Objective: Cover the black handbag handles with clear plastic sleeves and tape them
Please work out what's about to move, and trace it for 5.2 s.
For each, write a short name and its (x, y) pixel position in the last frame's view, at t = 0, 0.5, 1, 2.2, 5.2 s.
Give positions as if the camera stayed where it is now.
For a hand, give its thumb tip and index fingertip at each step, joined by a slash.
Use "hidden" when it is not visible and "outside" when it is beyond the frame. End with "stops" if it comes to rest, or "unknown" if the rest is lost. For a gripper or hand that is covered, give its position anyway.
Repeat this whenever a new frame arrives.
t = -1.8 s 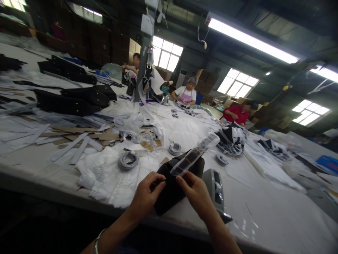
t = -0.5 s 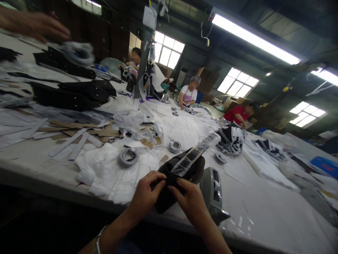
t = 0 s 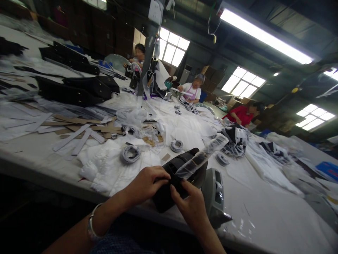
black handbag: (180, 179) (179, 179) (180, 178) (182, 176) (188, 181)
left hand: (167, 181)/(173, 182) (169, 181)/(170, 180) (170, 180)/(169, 180) (168, 184)/(164, 184) (144, 208)/(136, 205)
right hand: (173, 187)/(171, 185) (174, 185)/(172, 180) (175, 183)/(173, 179) (173, 187)/(170, 180) (167, 218)/(158, 212)

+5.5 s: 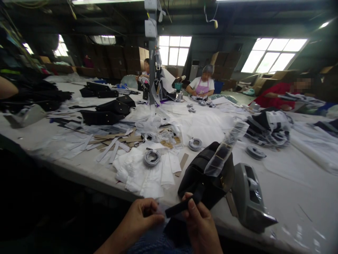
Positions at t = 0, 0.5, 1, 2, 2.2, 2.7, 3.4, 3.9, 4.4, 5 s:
clear plastic sleeve: (160, 217) (163, 220) (160, 228) (186, 203) (186, 201) (186, 204) (189, 196) (190, 206) (191, 196) (191, 196)
left hand: (166, 217)/(160, 219) (165, 220)/(160, 221) (169, 218)/(167, 218) (192, 181)/(192, 180) (192, 182)/(192, 183) (188, 188)/(190, 192) (186, 201)/(194, 197) (179, 226)/(184, 220) (197, 202)/(190, 200) (196, 204)/(188, 200)
right hand: (190, 201)/(186, 195) (189, 199)/(186, 192) (184, 200)/(180, 196) (194, 188)/(189, 195) (192, 191)/(188, 194) (194, 187)/(191, 197) (198, 187)/(192, 202) (197, 188)/(197, 206) (238, 192)/(231, 195) (280, 210)/(269, 205)

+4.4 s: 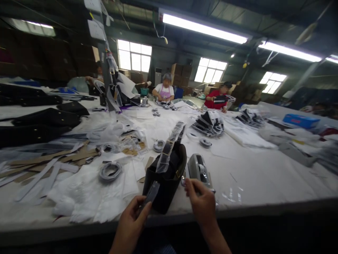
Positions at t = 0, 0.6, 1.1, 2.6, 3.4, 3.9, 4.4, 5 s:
black handbag: (165, 179) (163, 178) hidden (162, 174) (163, 173) (162, 178) (157, 175) (158, 173)
clear plastic sleeve: (149, 198) (150, 198) hidden (151, 204) (151, 205) (152, 206) (147, 203) hidden
piece of clear tape: hidden (208, 178) (210, 197) (155, 199) (152, 200) hidden hidden hidden
right hand: (186, 179)/(183, 184) (213, 182)/(210, 181) (211, 201)/(210, 201) (151, 198)/(151, 204) (158, 192)/(147, 195) (171, 188)/(169, 185) (178, 98)/(170, 113) (157, 107)/(174, 116)

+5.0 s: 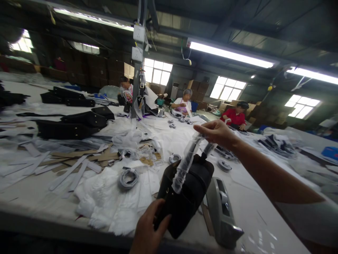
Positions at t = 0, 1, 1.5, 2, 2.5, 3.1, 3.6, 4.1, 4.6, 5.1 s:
clear plastic sleeve: hidden hidden hidden hidden (148, 194) (143, 207) (137, 226) (135, 241) (140, 240) (164, 227)
left hand: (168, 213)/(166, 201) (158, 183)/(165, 183) (160, 180)/(160, 180) (159, 162)/(156, 163) (151, 179)/(152, 179) (149, 197)/(147, 189) (136, 226)/(142, 205) (133, 245)/(142, 214) (139, 240)/(145, 210) (172, 205)/(169, 194)
right hand: (193, 127)/(207, 137) (170, 215)/(163, 222) unknown

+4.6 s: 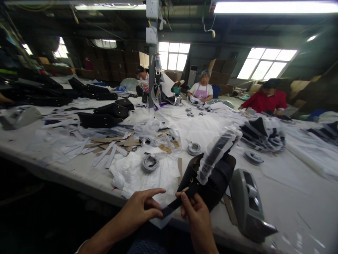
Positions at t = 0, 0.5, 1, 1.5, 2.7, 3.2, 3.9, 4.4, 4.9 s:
clear plastic sleeve: (162, 214) (184, 208) (182, 204) (185, 195) (190, 197) (188, 198) (189, 200) (190, 201) (189, 206)
piece of clear tape: hidden hidden hidden hidden hidden (266, 210) (267, 233) (211, 221) (194, 206)
left hand: (161, 215)/(166, 191) (192, 191)/(188, 180) (186, 194)/(185, 195) (183, 199)/(192, 196) (193, 201)/(187, 199) (192, 203)/(186, 200) unknown
right hand: (183, 194)/(182, 192) (197, 198)/(188, 207) (191, 191)/(188, 204) (195, 184)/(189, 201) (263, 206)/(261, 204) (278, 217)/(268, 214) (267, 231)/(261, 233) (216, 217)/(209, 227) (195, 202)/(193, 217)

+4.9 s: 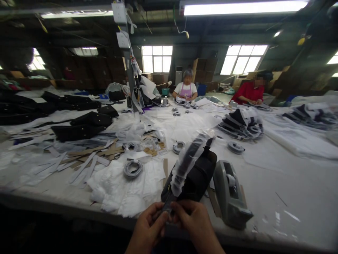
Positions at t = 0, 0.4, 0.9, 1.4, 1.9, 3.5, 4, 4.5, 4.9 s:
black handbag: (190, 178) (187, 189) (187, 197) (185, 195) (183, 205) (172, 193) (175, 184) (185, 190) (185, 190)
clear plastic sleeve: (166, 208) (165, 208) (164, 218) (163, 217) (167, 217) (142, 189) (149, 188) (150, 193) (150, 193)
piece of clear tape: (171, 207) (168, 213) (168, 215) (164, 214) (165, 219) hidden hidden hidden hidden
coiled strap wrapped in plastic: (133, 169) (133, 169) (133, 169) (133, 169) (133, 169) (133, 169) (133, 169) (160, 166) (191, 176)
left hand: (169, 211)/(170, 209) (164, 210)/(162, 223) (168, 219)/(169, 225) (164, 218)/(164, 224) (165, 222)/(164, 230) (155, 212)/(162, 210) (127, 177)/(135, 172) (145, 180)/(151, 166) (162, 169)/(169, 163)
right hand: (170, 203)/(170, 218) (174, 212)/(170, 213) (164, 209)/(163, 209) (159, 214)/(159, 206) (170, 209)/(155, 212) (182, 102)/(197, 115) (193, 120)/(193, 123) (176, 185)/(162, 185) (206, 189)/(198, 180)

